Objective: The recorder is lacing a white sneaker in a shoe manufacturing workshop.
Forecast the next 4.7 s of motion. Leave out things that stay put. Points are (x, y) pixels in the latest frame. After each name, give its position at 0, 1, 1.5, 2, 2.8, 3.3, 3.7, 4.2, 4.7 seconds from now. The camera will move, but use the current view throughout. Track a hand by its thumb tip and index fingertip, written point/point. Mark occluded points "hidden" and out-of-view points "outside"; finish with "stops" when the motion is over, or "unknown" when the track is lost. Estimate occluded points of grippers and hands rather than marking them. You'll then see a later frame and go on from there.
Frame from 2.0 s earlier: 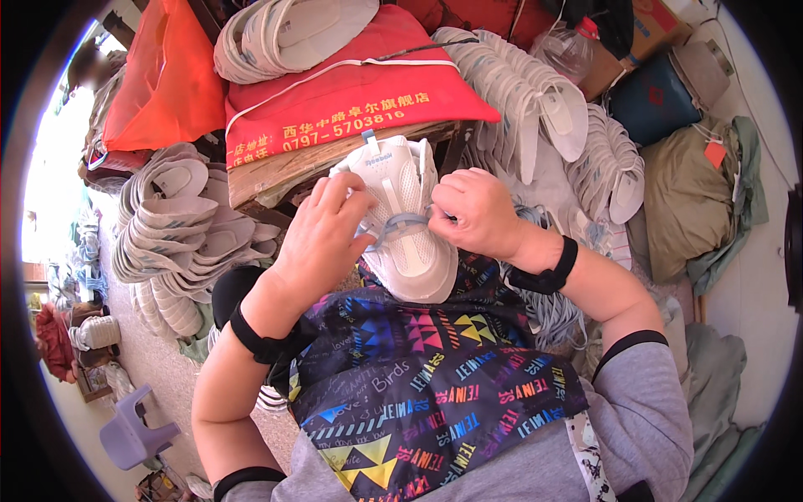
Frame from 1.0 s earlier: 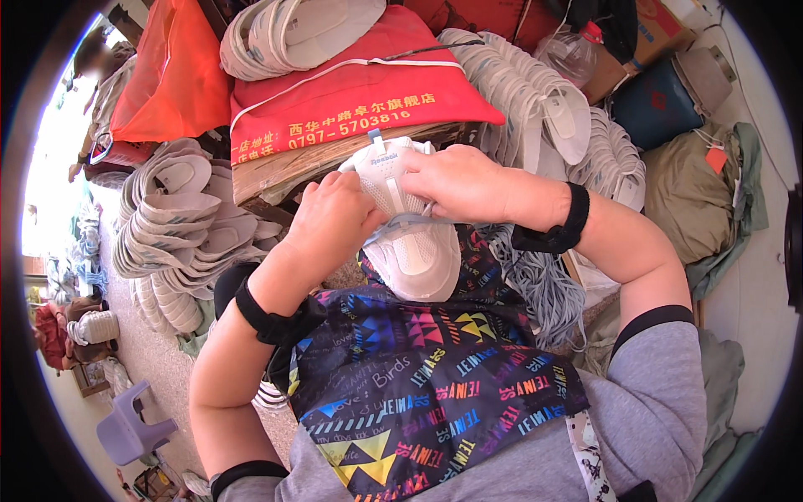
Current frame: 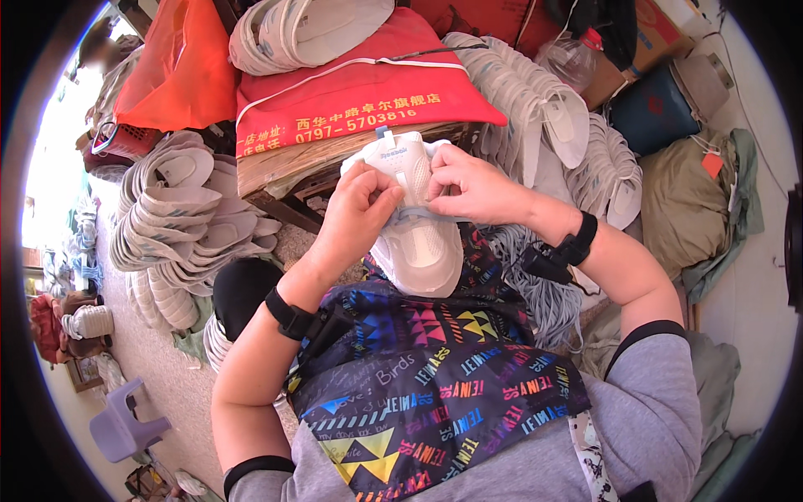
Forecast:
gray-blue shoelace: (409, 213) (402, 197) (422, 214) (407, 211) stops
left hand: (398, 189)/(391, 194) (361, 146)/(381, 143) (499, 287)/(475, 331) (322, 57)/(354, 122) (192, 146)/(202, 134) (145, 284)/(145, 275) (150, 250)/(152, 237) (391, 219)/(401, 195) (389, 202)/(381, 202)
right hand: (431, 205)/(441, 201) outside outside (442, 220)/(443, 210) (468, 96)/(459, 109) (585, 99)/(578, 94) (647, 128)/(640, 122) (451, 192)/(448, 197) (452, 197)/(454, 199)

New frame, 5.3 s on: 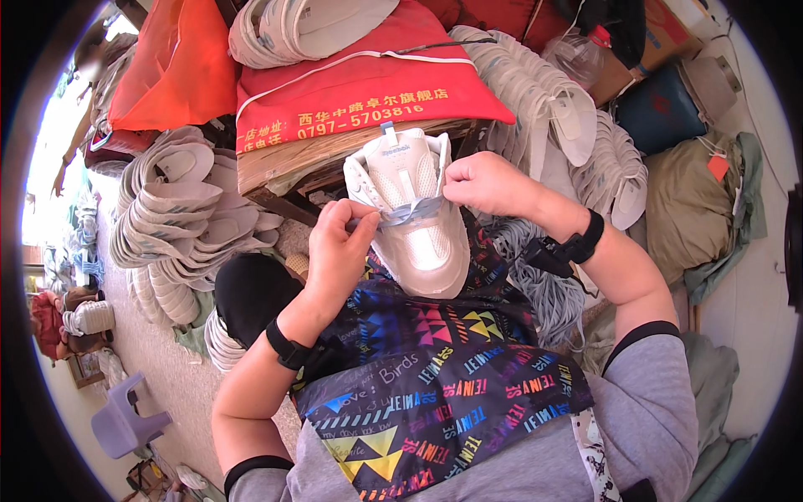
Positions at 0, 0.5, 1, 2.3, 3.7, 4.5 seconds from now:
gray-blue shoelace: (409, 210) (411, 211) (409, 211) (395, 218) (410, 206) (388, 206)
left hand: (372, 215)/(370, 217) (377, 212)/(376, 192) (370, 212)/(365, 190) (372, 215)/(363, 209) (329, 110)/(348, 156) (261, 91)/(317, 93)
right hand: (449, 192)/(455, 199) (456, 199)/(449, 182) (429, 192)/(444, 187) (391, 202)/(388, 197) (450, 196)/(446, 188) (384, 198)/(391, 202)

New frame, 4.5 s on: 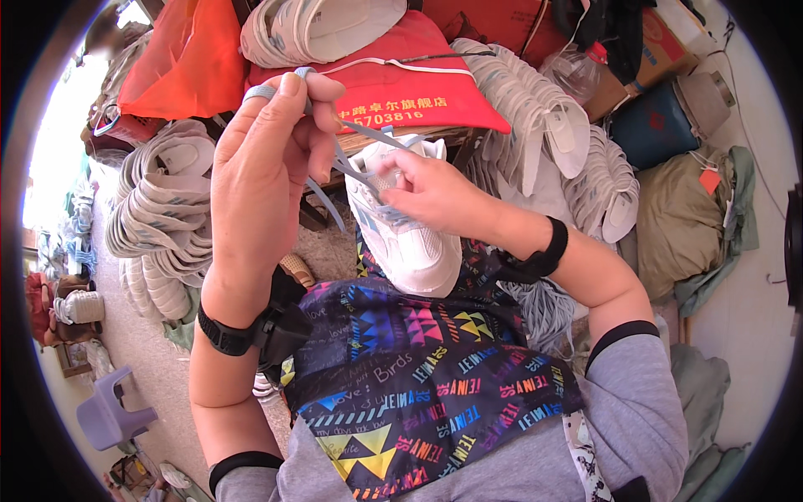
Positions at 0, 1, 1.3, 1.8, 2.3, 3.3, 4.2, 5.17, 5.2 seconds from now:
white sneaker upper: (406, 226) (404, 221) (404, 221) (405, 219) (406, 220) (410, 219) (427, 218) (433, 221) (434, 221)
gray-blue shoelace: (386, 208) (399, 206) (407, 206) (404, 207) (406, 209) (409, 211) (417, 212) (422, 208) (423, 207)
left hand: (286, 80)/(336, 87) (129, 236)/(131, 234) (156, 209)/(161, 208) (355, 198)/(367, 211) (369, 204)/(376, 221) (381, 198)/(372, 195) (307, 149)/(326, 155) (353, 199)/(364, 191) (358, 198)/(368, 189)
right hand: (385, 197)/(391, 202) (621, 108)/(614, 99) (629, 140)/(624, 138) (448, 186)/(447, 193) (443, 192)/(454, 195) (431, 188)/(445, 187) (433, 182)/(431, 175) (402, 166)/(393, 150) (396, 155)/(390, 139)

